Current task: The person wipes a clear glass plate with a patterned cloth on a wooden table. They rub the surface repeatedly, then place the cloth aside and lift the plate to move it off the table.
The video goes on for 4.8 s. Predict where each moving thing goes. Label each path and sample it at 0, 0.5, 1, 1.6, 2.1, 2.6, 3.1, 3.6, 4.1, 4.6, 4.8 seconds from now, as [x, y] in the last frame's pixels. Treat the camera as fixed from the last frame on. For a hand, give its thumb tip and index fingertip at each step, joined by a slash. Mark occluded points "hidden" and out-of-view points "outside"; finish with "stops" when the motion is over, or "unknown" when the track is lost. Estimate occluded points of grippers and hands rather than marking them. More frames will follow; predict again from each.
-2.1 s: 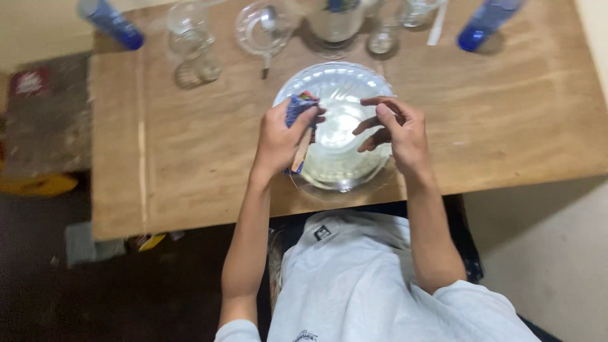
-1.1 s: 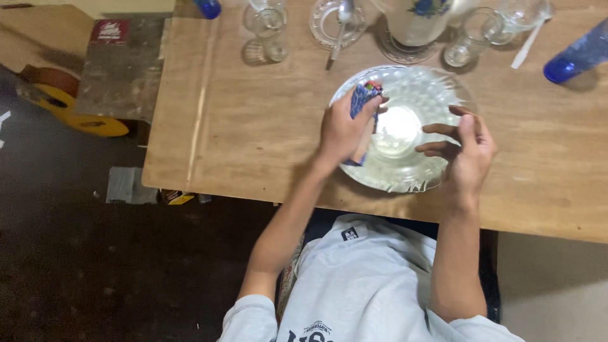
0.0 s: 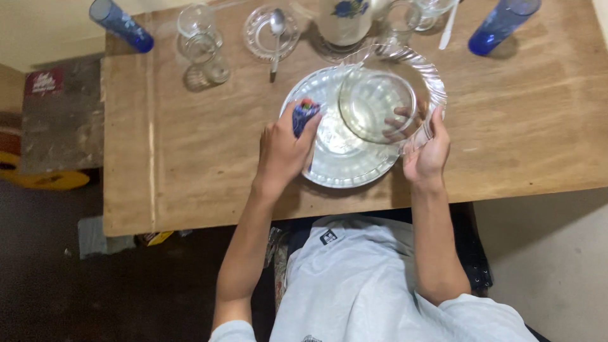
clear glass plate: [388, 100] [383, 108] [380, 125] [353, 132] [359, 117] [366, 114] [335, 127] [338, 153] [358, 105] [344, 147] [341, 135]
colorful patterned cloth: [304, 120] [347, 125] [362, 95] [354, 107] [375, 132] [356, 96] [310, 112] [359, 91] [398, 126] [371, 106] [383, 106]
left hand: [323, 116]/[314, 107] [362, 156]/[369, 119] [376, 120]/[387, 82] [373, 131]/[380, 97] [390, 161]/[407, 125] [314, 108]/[306, 105] [280, 134]/[299, 135] [286, 142]/[299, 125] [306, 121]/[309, 101] [285, 130]/[298, 116] [283, 128]/[295, 115]
right hand: [443, 106]/[420, 93] [447, 108]/[414, 91] [466, 112]/[427, 92] [422, 112]/[389, 99] [434, 111]/[402, 91] [438, 104]/[402, 88] [311, 162]/[299, 108] [361, 98]/[359, 97] [404, 126]/[415, 106] [372, 102]/[370, 102] [391, 101]/[392, 75]

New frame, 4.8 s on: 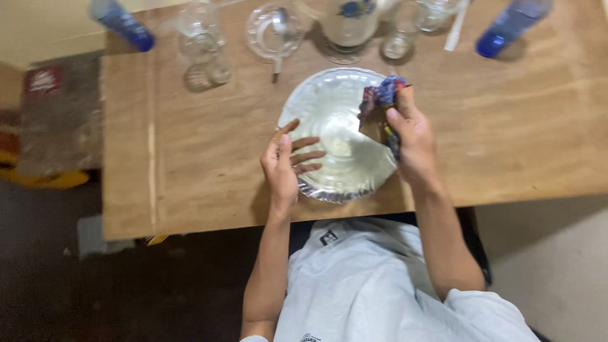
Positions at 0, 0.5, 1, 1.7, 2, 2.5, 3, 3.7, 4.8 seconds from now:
clear glass plate: [340, 143] [354, 123] [343, 150] [347, 168] [348, 131] [353, 146] [346, 131] [348, 167] [343, 148]
colorful patterned cloth: [382, 112] [402, 126] [382, 119] [376, 121] [393, 114] [398, 120] [388, 128] [373, 122] [377, 118]
left hand: [281, 136]/[293, 121] [301, 125]/[309, 107] [289, 132]/[302, 121] [309, 130]/[324, 123] [296, 123]/[308, 111] [306, 129]/[318, 118] [296, 122]/[307, 112] [300, 135]/[314, 128] [292, 129]/[304, 121]
right hand: [390, 109]/[392, 82] [412, 122]/[429, 102] [383, 110]/[380, 110] [378, 126]/[372, 122] [401, 116]/[409, 88] [408, 122]/[413, 98] [392, 131]/[406, 109] [374, 115]/[372, 119] [381, 116]/[378, 95]

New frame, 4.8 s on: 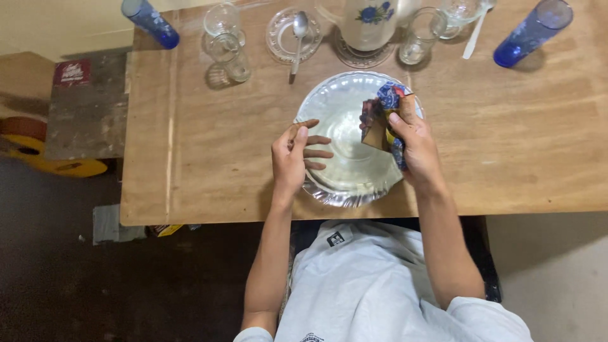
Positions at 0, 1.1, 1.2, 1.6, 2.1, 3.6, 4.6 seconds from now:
clear glass plate: [350, 148] [358, 147] [358, 132] [376, 133] [349, 150] [378, 99] [375, 122]
colorful patterned cloth: [385, 120] [394, 119] [401, 120] [421, 119] [383, 107] [394, 142] [403, 149]
left hand: [300, 127]/[312, 120] [307, 128]/[321, 120] [307, 124]/[318, 113] [330, 133]/[332, 121] [304, 124]/[313, 117] [322, 107]/[327, 89] [325, 115]/[333, 104]
right hand: [389, 117]/[386, 97] [404, 122]/[410, 97] [406, 116]/[404, 105] [431, 111]/[426, 121] [386, 110]/[392, 79] [393, 147]/[400, 137] [404, 152]/[415, 137]

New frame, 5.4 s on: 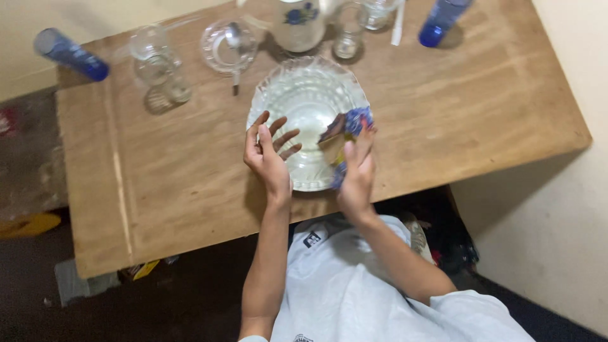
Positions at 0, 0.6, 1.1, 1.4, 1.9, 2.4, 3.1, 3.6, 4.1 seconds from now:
clear glass plate: [310, 116] [318, 175] [326, 120] [334, 132] [317, 156] [329, 126] [316, 157] [321, 116] [305, 127]
colorful patterned cloth: [344, 139] [336, 127] [359, 141] [372, 123] [345, 121] [369, 139] [348, 125] [410, 123] [303, 163]
left hand: [259, 127]/[265, 113] [280, 141]/[290, 135] [278, 125]/[283, 113] [293, 133]/[290, 131] [265, 139]/[282, 129] [280, 133]/[286, 114] [265, 144]/[276, 129] [268, 125]/[274, 108] [248, 137]/[254, 117]
right hand: [342, 140]/[364, 125] [337, 129]/[334, 97] [366, 149]/[383, 133] [377, 119]/[371, 121] [344, 122]/[348, 87] [397, 132]/[395, 110] [350, 114]/[349, 105] [419, 128]/[408, 126] [313, 183]/[298, 149]

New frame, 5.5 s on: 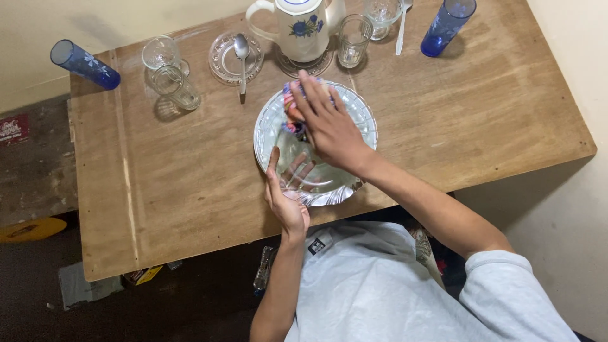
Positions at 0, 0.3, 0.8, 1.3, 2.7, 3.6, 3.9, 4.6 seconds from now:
clear glass plate: [321, 146] [328, 142] [290, 137] [271, 150] [352, 120] [325, 126] [298, 146] [339, 116]
colorful patterned cloth: [300, 105] [271, 146] [312, 149] [229, 152] [344, 134] [301, 143] [263, 127] [325, 151]
left hand: [266, 168]/[274, 148] [274, 165]/[274, 154] [235, 161]/[241, 142] [221, 179]/[228, 165] [298, 138]/[303, 116] [281, 154]/[278, 130] [245, 176]/[252, 159] [286, 139]/[288, 119]
right hand: [307, 124]/[292, 86] [281, 172]/[257, 140] [313, 165]/[302, 140] [248, 183]/[207, 133] [346, 178]/[335, 137] [311, 184]/[289, 161] [267, 165]/[253, 134] [330, 183]/[319, 167]

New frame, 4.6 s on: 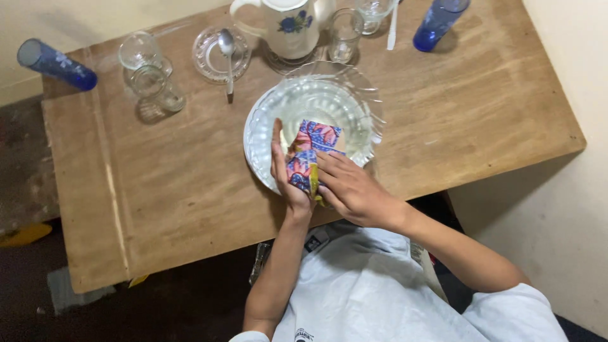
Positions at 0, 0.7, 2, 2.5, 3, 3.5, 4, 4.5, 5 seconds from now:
clear glass plate: [328, 120] [258, 153] [287, 129] [347, 136] [329, 106] [341, 175] [312, 125] [315, 136] [314, 136]
colorful patterned cloth: [313, 156] [254, 143] [279, 182] [345, 88] [386, 137] [351, 120] [345, 117] [343, 121] [339, 122]
left hand: [273, 144]/[276, 122] [205, 178]/[207, 157] [244, 161]/[243, 137] [284, 141]/[293, 122] [269, 134]/[274, 109] [279, 143]/[300, 130] [259, 129]/[269, 126] [271, 134]/[270, 135] [272, 137]/[271, 139]
right hand: [320, 189]/[309, 172] [267, 162]/[240, 125] [300, 194]/[264, 168] [346, 109]/[333, 70] [385, 156]/[383, 141] [351, 117]/[349, 113] [358, 117]/[358, 121] [356, 121]/[358, 123] [355, 123]/[358, 121]

